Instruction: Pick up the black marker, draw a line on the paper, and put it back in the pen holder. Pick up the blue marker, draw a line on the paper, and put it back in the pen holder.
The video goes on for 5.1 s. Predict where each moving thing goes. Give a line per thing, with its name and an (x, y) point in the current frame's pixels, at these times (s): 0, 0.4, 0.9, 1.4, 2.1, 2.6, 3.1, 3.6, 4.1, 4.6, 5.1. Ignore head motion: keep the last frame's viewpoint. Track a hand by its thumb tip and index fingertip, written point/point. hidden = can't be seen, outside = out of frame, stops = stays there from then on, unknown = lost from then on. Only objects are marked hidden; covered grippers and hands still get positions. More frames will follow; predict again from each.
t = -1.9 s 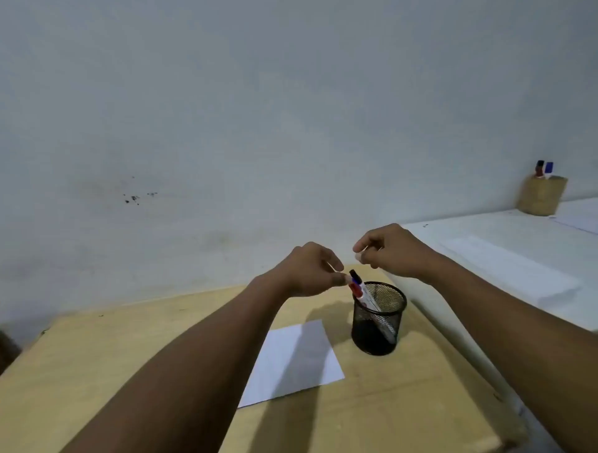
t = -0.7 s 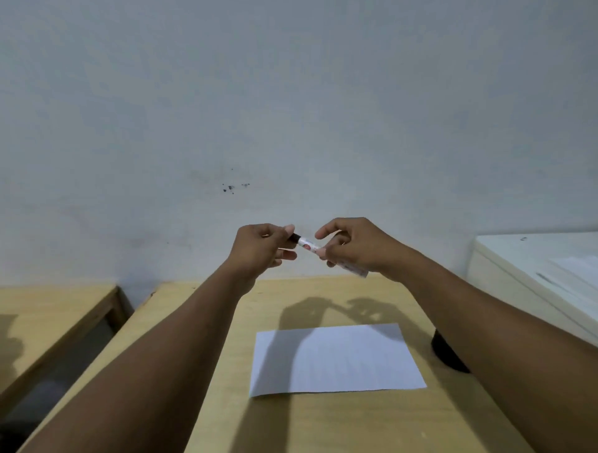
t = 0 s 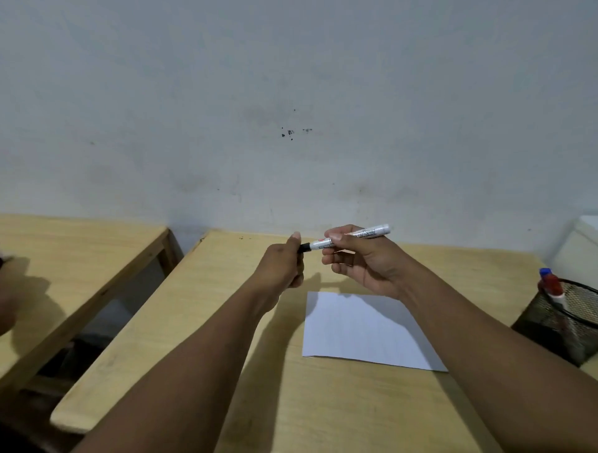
black marker: (340, 240) (375, 252) (355, 262) (342, 275) (355, 264) (417, 235) (442, 239) (459, 206) (568, 265) (560, 297) (560, 297)
blue marker: (559, 304) (559, 304) (559, 304) (559, 304) (559, 304) (559, 304) (559, 304) (559, 304) (559, 304) (561, 305) (535, 236)
left hand: (296, 233)/(300, 256) (300, 283)/(282, 290) (310, 284)/(287, 292) (321, 314)/(293, 287) (313, 300)/(293, 289) (342, 236)/(343, 238) (391, 234)/(392, 239) (418, 204)/(422, 208) (543, 234)/(543, 234) (550, 268)/(547, 261) (522, 199)/(521, 195)
right hand: (330, 236)/(329, 238) (343, 259)/(345, 260) (324, 263)/(329, 271) (312, 283)/(320, 290) (323, 263)/(328, 272) (401, 233)/(393, 239) (433, 235)/(427, 238) (512, 185)/(492, 209) outside/(589, 287) (593, 273)/(571, 272) (545, 238)/(530, 236)

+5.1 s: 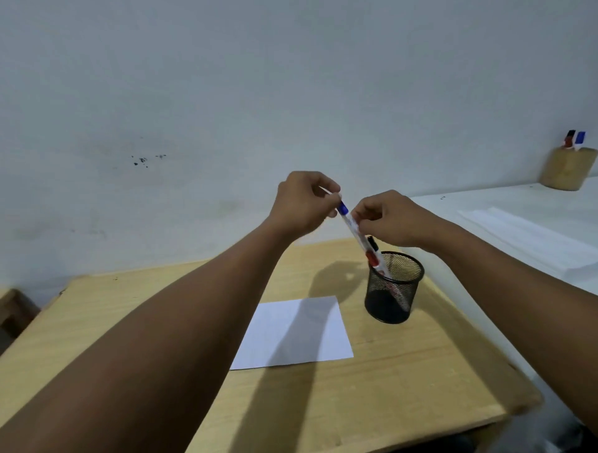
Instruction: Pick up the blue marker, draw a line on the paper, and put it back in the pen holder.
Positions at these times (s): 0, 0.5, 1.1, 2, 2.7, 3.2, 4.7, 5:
blue marker: (352, 224) (218, 246) (200, 268) (227, 291) (226, 294) (259, 238) (366, 249) (385, 270)
left hand: (335, 197)/(336, 194) (184, 232)/(189, 239) (155, 269)/(165, 295) (196, 326)/(173, 321) (197, 327)/(174, 322) (193, 269)/(196, 269) (341, 230)/(342, 233) (375, 247)/(372, 240)
right hand: (359, 224)/(351, 225) (225, 250)/(219, 245) (182, 269)/(185, 272) (200, 300)/(203, 304) (200, 311)/(203, 312) (248, 237)/(236, 242) (401, 216)/(409, 228) (398, 223)/(403, 232)

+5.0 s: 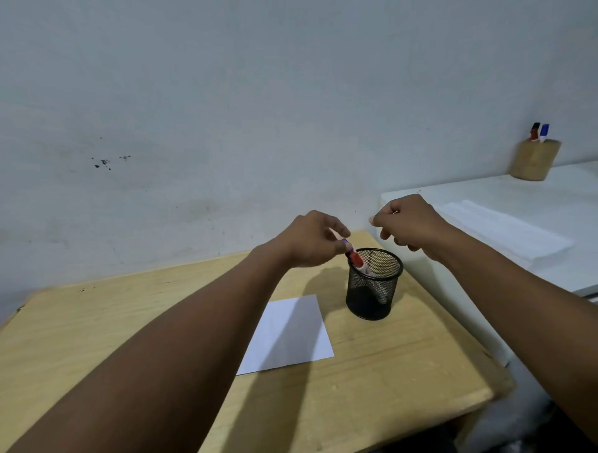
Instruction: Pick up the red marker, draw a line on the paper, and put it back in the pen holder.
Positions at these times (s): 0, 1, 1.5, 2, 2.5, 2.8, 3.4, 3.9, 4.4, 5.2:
red marker: (370, 278) (254, 233) (176, 274) (209, 273) (210, 293) (209, 295) (218, 283) (259, 234) (290, 231) (333, 245)
left hand: (350, 244)/(348, 237) (211, 200)/(210, 222) (121, 278)/(122, 311) (144, 328)/(117, 346) (168, 341)/(138, 337) (169, 343)/(141, 337) (149, 335)/(139, 338) (195, 262)/(196, 262) (250, 249)/(247, 250) (312, 234)/(302, 233)
right hand: (373, 219)/(379, 227) (242, 226)/(238, 222) (153, 269)/(148, 279) (180, 285)/(175, 286) (178, 301)/(180, 307) (176, 307)/(180, 310) (189, 294)/(187, 298) (240, 238)/(233, 245) (271, 232)/(266, 242) (360, 220)/(368, 227)

